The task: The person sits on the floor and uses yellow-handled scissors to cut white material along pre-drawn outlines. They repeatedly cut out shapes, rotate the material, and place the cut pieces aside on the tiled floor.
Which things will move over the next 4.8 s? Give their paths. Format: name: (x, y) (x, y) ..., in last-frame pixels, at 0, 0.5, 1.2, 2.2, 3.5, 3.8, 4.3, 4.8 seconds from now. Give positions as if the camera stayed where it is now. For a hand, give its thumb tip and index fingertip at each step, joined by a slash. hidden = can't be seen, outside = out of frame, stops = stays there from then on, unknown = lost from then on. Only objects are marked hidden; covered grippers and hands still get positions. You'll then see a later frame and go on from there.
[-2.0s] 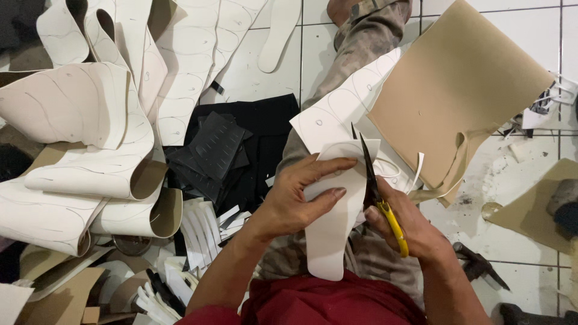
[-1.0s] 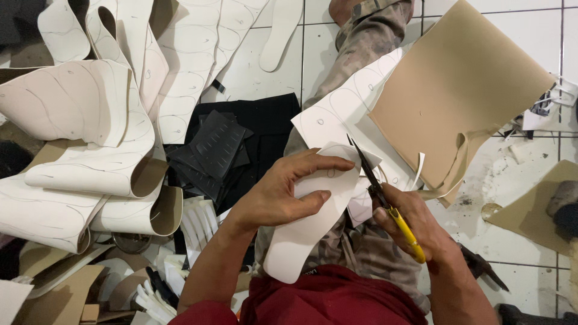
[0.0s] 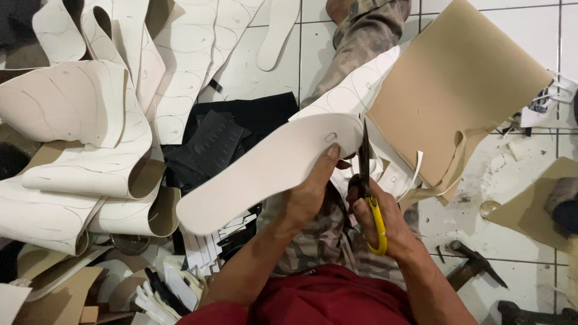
yellow-handled scissors: (367, 188) (375, 186) (380, 192) (374, 188) (370, 188) (363, 192) (362, 193) (400, 174)
white insole cutout: (273, 169) (279, 171) (259, 153) (272, 122) (274, 107) (269, 103) (268, 103) (247, 54)
left hand: (336, 152)/(335, 144) (355, 158)/(344, 144) (331, 170)/(330, 152) (347, 158)/(333, 128) (326, 164)/(325, 136) (325, 159)/(325, 135) (327, 160)/(325, 136) (269, 122)/(250, 94)
right hand: (357, 196)/(349, 202) (366, 196)/(351, 200) (374, 204)/(373, 210) (367, 197)/(360, 202) (365, 203)/(362, 208) (360, 202)/(354, 213) (359, 201)/(357, 212) (386, 180)/(378, 192)

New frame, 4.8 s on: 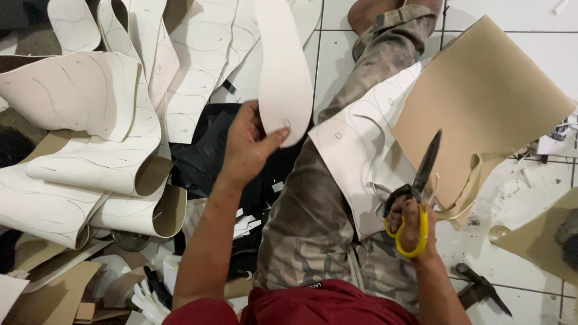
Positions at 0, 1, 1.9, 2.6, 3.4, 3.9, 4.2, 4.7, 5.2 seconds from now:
yellow-handled scissors: (416, 194) (411, 191) (401, 256) (370, 247) (369, 253) (371, 255) (370, 254) (371, 241) (370, 230)
white insole cutout: (284, 68) (308, 55) stops
large white and tan sheet with drawn outlines: (443, 122) (474, 119) (441, 124) (428, 135) (422, 141) (425, 144) (428, 144) stops
left hand: (291, 134)/(274, 103) (376, 174)/(373, 158) (341, 171)/(345, 163) (340, 201)/(334, 170) (337, 202)/(332, 170) (342, 211)/(337, 179) (345, 213)/(341, 181) (330, 194)/(329, 162) (340, 196)/(332, 162)
right hand: (402, 199)/(392, 210) (386, 201)/(390, 200) (406, 272)/(399, 254) (370, 256)/(362, 256) (361, 254)/(357, 272) (360, 257)/(358, 272) (356, 249)/(360, 281) (384, 245)/(370, 274) (362, 228)/(357, 249)

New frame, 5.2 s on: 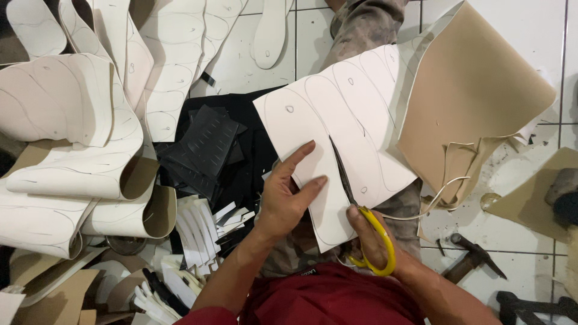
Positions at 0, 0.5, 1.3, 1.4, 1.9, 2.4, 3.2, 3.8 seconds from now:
yellow-handled scissors: (359, 209) (358, 190) (354, 172) (353, 172) (348, 192) (376, 175) (352, 209) (354, 208)
white insole cutout: hidden hidden hidden hidden (289, 167) (306, 131) (275, 103) (275, 104)
large white and tan sheet with drawn outlines: (408, 113) (412, 115) (418, 115) (418, 115) (428, 119) stops
left hand: (323, 178)/(312, 145) (320, 167)/(298, 127) (319, 174)/(301, 129) (318, 175)/(300, 130) (291, 168)/(272, 129) (338, 195)/(331, 162) (325, 164)/(302, 123) (321, 165)/(302, 125)
right hand: (350, 208)/(347, 230) (357, 190)/(338, 205) (350, 175)/(344, 197) (349, 177)/(346, 198) (355, 216)/(333, 221) (350, 185)/(349, 189) (344, 221)/(338, 218) (344, 214)/(356, 224)

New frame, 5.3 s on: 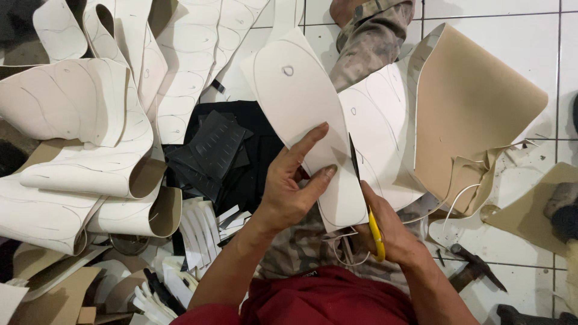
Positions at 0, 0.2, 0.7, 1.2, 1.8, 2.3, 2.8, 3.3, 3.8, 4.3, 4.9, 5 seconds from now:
yellow-handled scissors: (368, 208) (371, 210) (361, 213) (369, 206) (374, 196) (376, 194) (371, 201) (375, 199) (375, 199) (380, 192) (386, 196) (389, 196)
white insole cutout: (309, 126) (309, 128) (306, 145) (328, 160) (336, 171) (334, 171) (329, 184) (334, 190) (326, 203) (327, 207) (319, 208) (316, 209)
left hand: (332, 171)/(321, 127) (332, 172)/(321, 128) (310, 144)/(295, 102) (336, 168)/(322, 126) (346, 182)/(341, 137) (344, 181)/(342, 137) (331, 168)/(323, 133) (338, 178)/(334, 144) (333, 185)/(337, 153) (340, 192)/(348, 159) (332, 192)/(347, 164) (332, 192)/(349, 164)
right hand: (347, 220)/(345, 194) (350, 220)/(341, 198) (351, 221)/(346, 217) (346, 223)/(343, 201) (362, 200)/(349, 183) (366, 201)/(367, 209) (362, 212)/(362, 209) (367, 206)/(367, 208) (368, 212)/(372, 210) (373, 206)/(377, 206) (384, 209)/(390, 212) (385, 209)/(392, 212)

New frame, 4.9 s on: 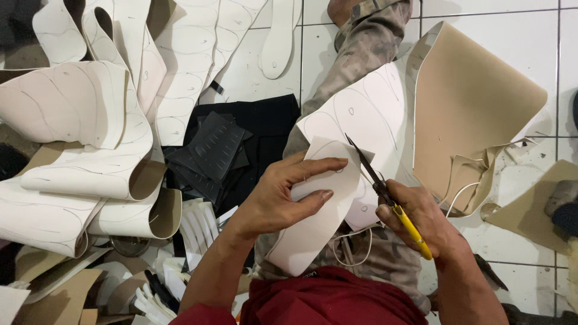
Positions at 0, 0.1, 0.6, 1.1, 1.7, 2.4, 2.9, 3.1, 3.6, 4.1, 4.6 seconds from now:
yellow-handled scissors: (385, 195) (388, 195) (415, 187) (381, 191) (362, 190) (367, 190) (371, 197) (373, 198) stops
white insole cutout: (316, 209) (314, 210) (284, 168) (299, 131) (309, 129) (303, 124) (293, 111) (289, 103) (290, 103) (291, 102) (296, 103)
left hand: (330, 192)/(344, 164) (330, 192)/(346, 164) (287, 149)/(255, 106) (301, 157)/(285, 122) (356, 161)/(333, 138) (355, 163)/(333, 142) (346, 165)/(325, 131) (345, 165)/(326, 131) (329, 159)/(315, 124) (337, 165)/(321, 130) (331, 167)/(320, 130)
right hand: (383, 208)/(390, 211) (384, 209)/(391, 211) (403, 191)/(409, 201) (371, 201)/(370, 205) (358, 204)/(337, 185) (363, 199)/(349, 205) (364, 204)/(354, 209) (366, 205)/(359, 213) (367, 211)/(367, 218) (363, 209)/(358, 203) (370, 212)/(373, 218)

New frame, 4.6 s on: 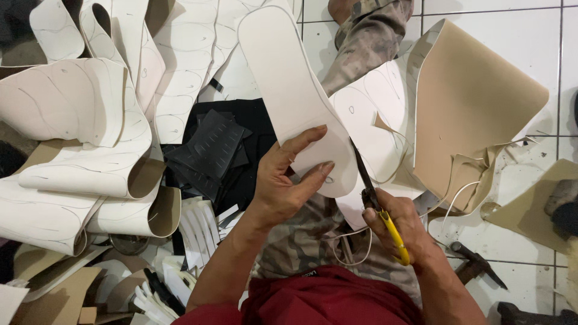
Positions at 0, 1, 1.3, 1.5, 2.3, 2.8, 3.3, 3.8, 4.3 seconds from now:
yellow-handled scissors: (375, 200) (376, 199) (371, 206) (372, 206) (372, 216) (361, 170) (381, 230) (371, 189) (371, 199)
white insole cutout: (296, 102) (312, 123) (322, 144) (327, 149) (325, 159) (342, 178) (337, 180) (352, 199) (348, 202)
left hand: (332, 166)/(320, 130) (332, 177)/(330, 140) (327, 165)/(321, 120) (334, 164)/(329, 121) (319, 152)/(315, 125) (342, 172)/(333, 130) (337, 162)/(326, 122) (355, 177)/(345, 137) (348, 175)/(344, 142)
right hand: (370, 212)/(373, 218) (368, 210)/(378, 215) (361, 221)/(366, 212) (355, 212)/(350, 200) (358, 223)/(359, 222) (356, 228)/(354, 216) (359, 227)/(357, 210) (351, 212)/(351, 202) (360, 209)/(354, 198)

